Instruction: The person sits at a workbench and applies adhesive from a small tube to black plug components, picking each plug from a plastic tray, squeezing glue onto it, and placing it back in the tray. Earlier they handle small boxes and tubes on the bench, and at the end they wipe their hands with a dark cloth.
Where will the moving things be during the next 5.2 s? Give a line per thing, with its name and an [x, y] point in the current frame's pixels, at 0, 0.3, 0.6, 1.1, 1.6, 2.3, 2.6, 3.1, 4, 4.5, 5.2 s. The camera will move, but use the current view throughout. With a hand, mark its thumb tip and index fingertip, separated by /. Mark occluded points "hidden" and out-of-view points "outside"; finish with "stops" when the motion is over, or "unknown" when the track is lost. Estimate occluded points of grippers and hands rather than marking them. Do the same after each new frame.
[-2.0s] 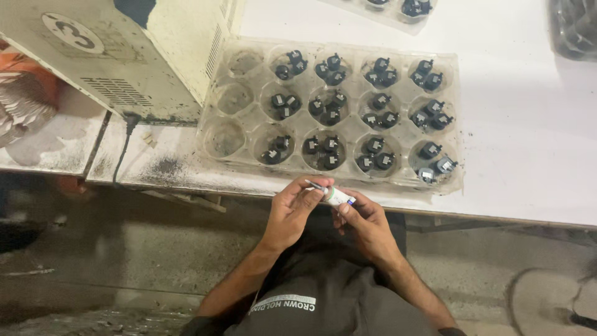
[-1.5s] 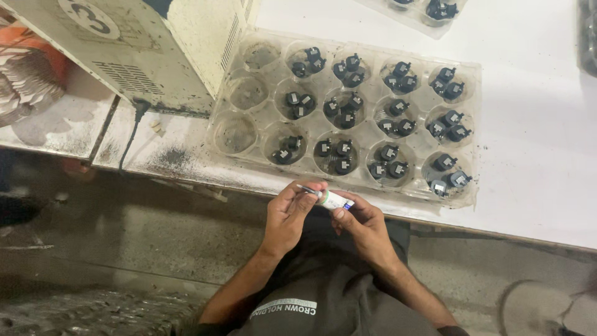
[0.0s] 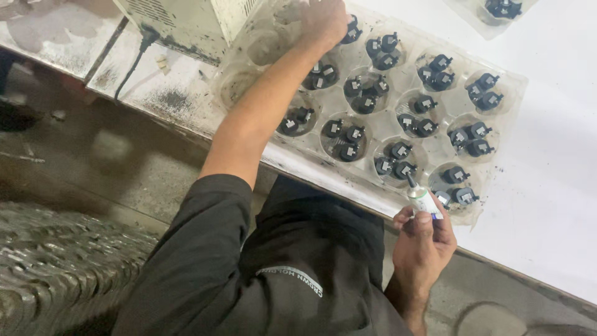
white glue tube: [424, 202] [427, 197] [415, 175] [426, 195] [393, 205] [392, 212] [399, 215] [395, 210] [391, 216] [407, 214] [442, 218]
black plug component: [351, 21] [352, 10] [389, 171] [364, 151] [365, 151] [363, 158] [363, 167] [363, 172] [363, 174] hidden hidden
left hand: [359, 10]/[344, 5] [364, 1]/outside [373, 186]/[381, 161] [353, 168]/[361, 144] [353, 171]/[363, 143] [352, 174]/[362, 154] [353, 177]/[355, 171] [354, 180]/[355, 174] [352, 177]/[354, 177] unknown
right hand: [426, 213]/[429, 192] [429, 210]/[431, 188] [412, 187]/[426, 167] [418, 208]/[437, 190] [385, 212]/[409, 203] [385, 217]/[406, 210] [394, 221]/[414, 214] [388, 218]/[408, 210] [385, 221]/[404, 215] [403, 222]/[421, 211] [443, 229]/[451, 213]

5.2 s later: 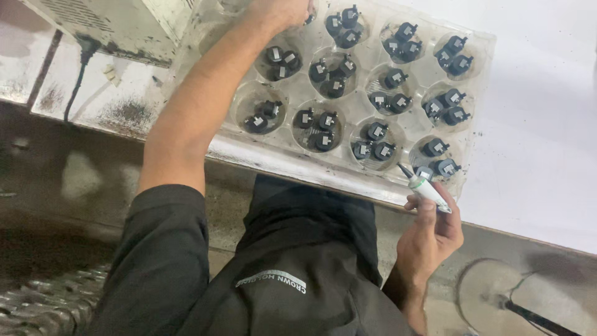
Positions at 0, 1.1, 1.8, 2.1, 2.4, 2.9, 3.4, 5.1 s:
white glue tube: [426, 191] [397, 191] [376, 196] [376, 199] [376, 199] [380, 195] [379, 196] [432, 195]
black plug component: [307, 17] [343, 144] [343, 151] [344, 153] [346, 164] [348, 166] [349, 166] [306, 19]
left hand: [308, 11]/[310, 6] [334, 160]/[341, 131] [334, 167]/[342, 139] [334, 167]/[344, 141] [336, 168]/[346, 155] [339, 169]/[341, 168] [339, 170]/[342, 169] [299, 11]/outside
right hand: [428, 203]/[435, 185] [395, 200]/[413, 185] [375, 203]/[389, 198] [376, 208]/[389, 202] [377, 208]/[389, 202] [380, 204]/[392, 196] [378, 205]/[390, 197] [433, 207]/[446, 192]

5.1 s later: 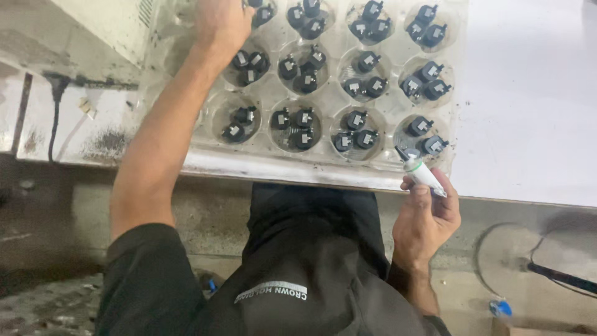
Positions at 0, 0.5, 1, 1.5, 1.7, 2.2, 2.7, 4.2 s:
white glue tube: [423, 175] [384, 172] [371, 193] [354, 189] [355, 189] [356, 190] [352, 190] [365, 195]
black plug component: hidden [362, 215] [309, 149] [310, 150] [311, 150] [311, 152] [312, 154] [315, 165]
left hand: [257, 6]/outside [361, 227]/[362, 207] [309, 164]/[312, 136] [312, 166]/[315, 137] [310, 166]/[313, 137] [313, 169]/[315, 139] [314, 172]/[315, 142] [312, 171]/[314, 164]
right hand: [425, 188]/[436, 170] [386, 186]/[399, 164] [368, 198]/[385, 184] [357, 194]/[364, 184] [357, 195]/[364, 185] [357, 197]/[365, 188] [354, 199]/[361, 188] [365, 199]/[373, 191]

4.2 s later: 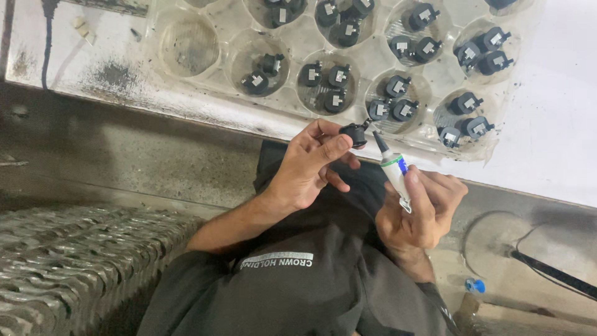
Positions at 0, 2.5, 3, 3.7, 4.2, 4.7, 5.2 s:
white glue tube: [396, 175] [453, 162] [451, 151] [430, 177] [405, 171] [389, 170] [387, 168]
black plug component: [354, 135] hidden outside outside hidden hidden hidden
black plug component: outside outside [345, 102] [394, 200] [358, 122] stops
left hand: [341, 140]/[342, 132] outside outside [391, 206]/[402, 184] [347, 140]/[353, 109] stops
right hand: [394, 178]/[409, 172] [448, 171]/[467, 158] [459, 165]/[461, 141] [429, 188]/[448, 167] [402, 182]/[426, 167] [386, 177]/[403, 167] [388, 178]/[402, 167]

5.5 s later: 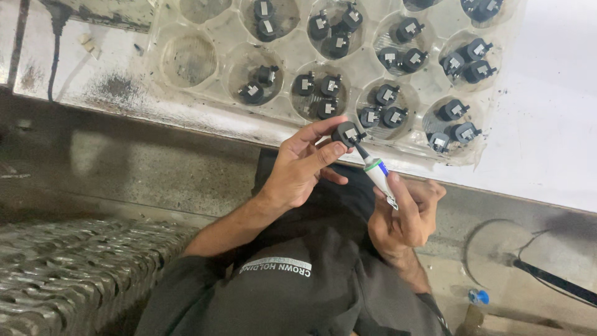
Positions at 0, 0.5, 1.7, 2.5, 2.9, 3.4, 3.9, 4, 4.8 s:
white glue tube: [379, 177] [376, 178] [379, 173] [370, 173] [380, 167] [388, 167] [420, 164] [419, 165] [392, 176]
black plug component: [347, 133] [346, 133] [346, 147] [336, 137] [276, 17] [285, 18] stops
black plug component: [263, 9] [263, 9] [263, 9] [263, 9] [262, 7] [260, 5] [259, 3] outside [358, 118]
left hand: [337, 148]/[342, 119] [334, 148]/[342, 122] [337, 151]/[341, 147] [325, 137]/[328, 137] [287, 28]/[277, 9] [268, 13]/[275, 3] [256, 12]/outside [253, 1]/outside [346, 139]/[354, 102]
right hand: [381, 186]/[393, 177] [377, 188]/[391, 179] [377, 181]/[392, 173] [372, 184]/[383, 171] [380, 179]/[393, 164] [388, 176]/[402, 162] [420, 179]/[430, 157] [418, 179]/[428, 157] [389, 180]/[407, 180]

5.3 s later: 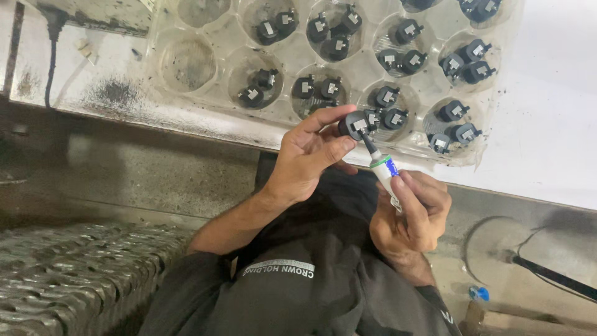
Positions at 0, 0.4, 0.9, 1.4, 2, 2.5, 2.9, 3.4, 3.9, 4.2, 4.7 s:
white glue tube: [386, 174] [383, 177] [390, 178] [386, 177] [379, 173] [404, 172] [581, 191] [571, 195] [434, 179] [388, 180] [378, 171]
black plug component: [355, 124] [353, 126] [355, 145] [353, 144] [337, 131] [257, 9] [254, 13] stops
black plug component: [267, 30] [267, 30] [267, 30] [267, 30] [267, 30] [267, 30] [267, 30] [248, 36] [338, 125] stops
left hand: [345, 145]/[351, 109] [343, 145]/[348, 112] [345, 150]/[344, 144] [344, 149]/[343, 145] [323, 128]/[325, 128] [257, 15]/[250, 1] [243, 35]/[236, 32] [237, 48]/[229, 18] [318, 137]/[326, 113] [330, 137]/[340, 107] [330, 140]/[338, 108]
right hand: [387, 183]/[396, 179] [383, 187]/[394, 185] [388, 184]/[399, 183] [383, 184]/[395, 183] [379, 181]/[389, 177] [399, 179]/[415, 173] [569, 202]/outside [573, 207]/outside [431, 186]/[451, 175] [383, 180]/[406, 175] [377, 177]/[391, 167]

